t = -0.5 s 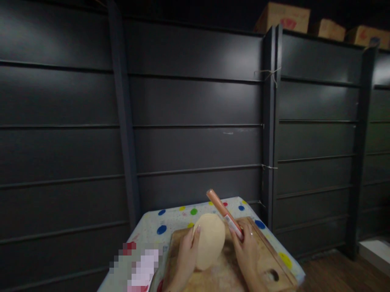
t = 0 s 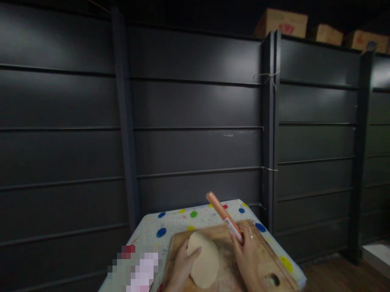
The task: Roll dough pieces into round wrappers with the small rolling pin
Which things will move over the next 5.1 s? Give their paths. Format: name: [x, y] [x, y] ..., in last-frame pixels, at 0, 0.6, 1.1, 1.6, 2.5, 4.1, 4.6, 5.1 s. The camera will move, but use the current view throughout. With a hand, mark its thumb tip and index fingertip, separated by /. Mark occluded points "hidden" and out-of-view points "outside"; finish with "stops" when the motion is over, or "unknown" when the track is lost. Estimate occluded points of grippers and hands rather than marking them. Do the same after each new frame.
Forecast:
flat round dough wrapper: [204, 260] [205, 261] [202, 263] [202, 264] [201, 267] stops
small wooden rolling pin with red label: [229, 222] [228, 223] [225, 226] [226, 226] [212, 246] [205, 258] stops
left hand: [202, 246]/[198, 240] [196, 253]/[193, 237] [212, 275]/[214, 251] [210, 277]/[207, 256] [207, 287]/[207, 266] unknown
right hand: [234, 234]/[236, 230] [233, 234]/[235, 230] [232, 236]/[233, 231] [231, 237]/[233, 232] [221, 252]/[220, 247] [215, 254]/[211, 253] stops

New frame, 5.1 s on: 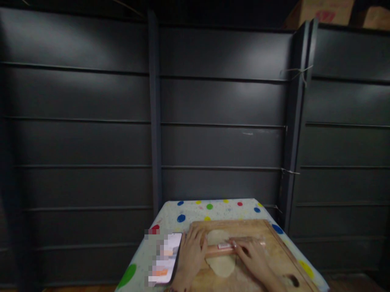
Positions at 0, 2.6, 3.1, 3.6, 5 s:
right hand: [235, 246]/[230, 244] [232, 249]/[227, 247] [232, 248]/[227, 247] [231, 248]/[226, 247] [246, 247]/[239, 239]

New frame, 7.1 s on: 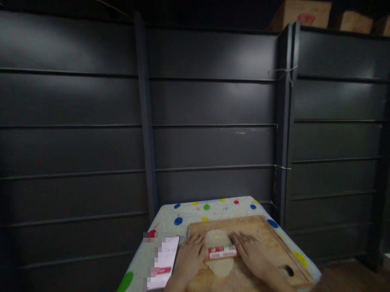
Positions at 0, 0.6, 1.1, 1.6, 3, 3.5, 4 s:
small wooden rolling pin with red label: [221, 252] [221, 252] [221, 257] [221, 266] [220, 265] [216, 261] [219, 250]
left hand: [203, 247]/[207, 237] [205, 242]/[208, 223] [209, 237]/[211, 227] [207, 248]/[212, 235] unknown
right hand: [238, 246]/[232, 238] [216, 235]/[213, 227] [217, 247]/[210, 238] [217, 255]/[211, 244] [211, 254]/[210, 239] [211, 254]/[211, 238] [213, 239]/[215, 230]

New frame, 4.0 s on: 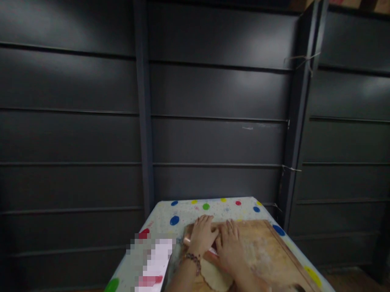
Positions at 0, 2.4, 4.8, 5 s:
small wooden rolling pin with red label: [218, 259] [220, 244] [225, 273] [226, 284]
left hand: [216, 229]/[215, 219] [209, 211]/[211, 214] [215, 253]/[218, 235] [220, 264]/[218, 244]
right hand: [212, 246]/[215, 234] [224, 206]/[219, 206] [220, 246]/[213, 241] [226, 258]/[219, 249]

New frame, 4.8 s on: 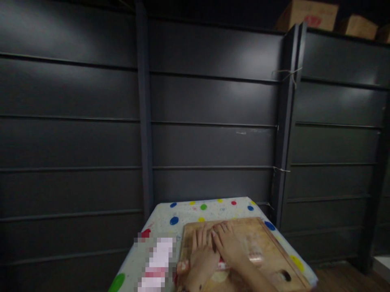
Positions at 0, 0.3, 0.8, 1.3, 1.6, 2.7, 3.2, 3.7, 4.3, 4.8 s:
small wooden rolling pin with red label: [222, 264] [223, 272] [223, 270] [221, 265] [221, 254] [221, 258] [222, 261] [219, 247] [217, 242] [218, 244]
left hand: [213, 247]/[215, 232] [217, 255]/[216, 238] [202, 264]/[202, 243] [199, 252]/[203, 239] [198, 237]/[198, 228] [202, 249]/[203, 239] [202, 252]/[204, 241] [199, 226]/[200, 227] [197, 218]/[198, 219] [197, 222]/[198, 225]
right hand: [217, 240]/[211, 236] [222, 249]/[216, 242] [249, 261]/[239, 253] [238, 253]/[231, 245] [232, 238]/[228, 234] [238, 246]/[231, 241] [239, 248]/[233, 243] unknown

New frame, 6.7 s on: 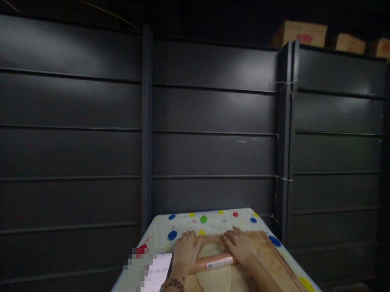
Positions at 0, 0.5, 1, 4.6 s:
small wooden rolling pin with red label: [218, 261] [219, 258] [231, 237] [224, 257]
left hand: [195, 265]/[195, 258] [194, 251]/[201, 237] outside/[217, 262] [216, 268]/[219, 244]
right hand: [227, 241]/[224, 241] [223, 267]/[224, 257] [234, 243]/[234, 241] [226, 264]/[225, 256]

